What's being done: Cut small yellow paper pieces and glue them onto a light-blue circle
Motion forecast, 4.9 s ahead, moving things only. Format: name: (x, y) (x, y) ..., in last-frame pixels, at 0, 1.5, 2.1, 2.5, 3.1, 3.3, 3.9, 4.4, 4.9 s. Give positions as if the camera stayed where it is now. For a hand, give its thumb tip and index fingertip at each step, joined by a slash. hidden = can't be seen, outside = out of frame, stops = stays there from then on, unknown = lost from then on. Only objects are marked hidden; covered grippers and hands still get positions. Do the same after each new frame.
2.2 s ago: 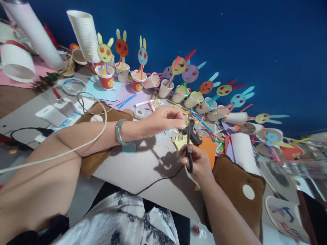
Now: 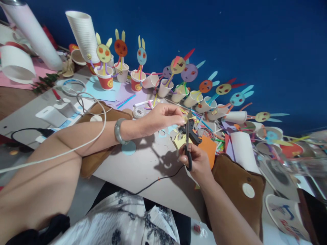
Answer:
black-handled scissors: (188, 145) (192, 139) (195, 139) (192, 139) (201, 138) (201, 137) (202, 137) (200, 138) (200, 141)
small yellow paper piece: (185, 120) (182, 105) (181, 105) (180, 107) (184, 142) (183, 143) (183, 145) (184, 145) (181, 95)
left hand: (186, 121)/(179, 123) (181, 104)/(177, 110) (178, 104)/(177, 110) (179, 107)/(175, 111) (184, 144)/(182, 144) (184, 145)/(181, 147) (185, 138)/(182, 147) (187, 147)/(181, 148) (180, 93)/(175, 98)
right hand: (175, 156)/(186, 159) (177, 150)/(186, 153) (179, 148)/(187, 152) (176, 148)/(184, 152) (183, 146)/(186, 147) stops

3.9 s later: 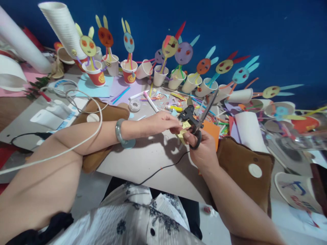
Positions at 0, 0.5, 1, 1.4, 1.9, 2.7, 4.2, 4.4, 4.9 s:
black-handled scissors: (201, 122) (199, 123) (200, 126) (197, 126) (189, 131) (186, 133) stops
small yellow paper piece: (182, 133) (182, 132) (171, 79) (172, 92) (184, 111) (185, 118) stops
left hand: (183, 125)/(180, 134) (186, 134)/(180, 136) (170, 76)/(166, 82) (170, 90)/(170, 93) (187, 110)/(181, 110) (189, 119)/(181, 118) (187, 116)/(180, 117) stops
right hand: (182, 133)/(186, 136) (180, 133)/(183, 135) (183, 134)/(185, 135) (181, 134)/(184, 137) (181, 144)/(178, 141) (178, 149)/(174, 143) (176, 147)/(176, 146) stops

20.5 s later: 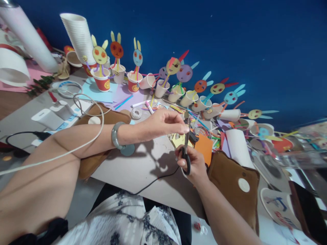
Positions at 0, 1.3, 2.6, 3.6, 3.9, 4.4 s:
left hand: (190, 130)/(183, 131) (187, 131)/(181, 132) (182, 123)/(180, 129) (187, 131)/(183, 132) stops

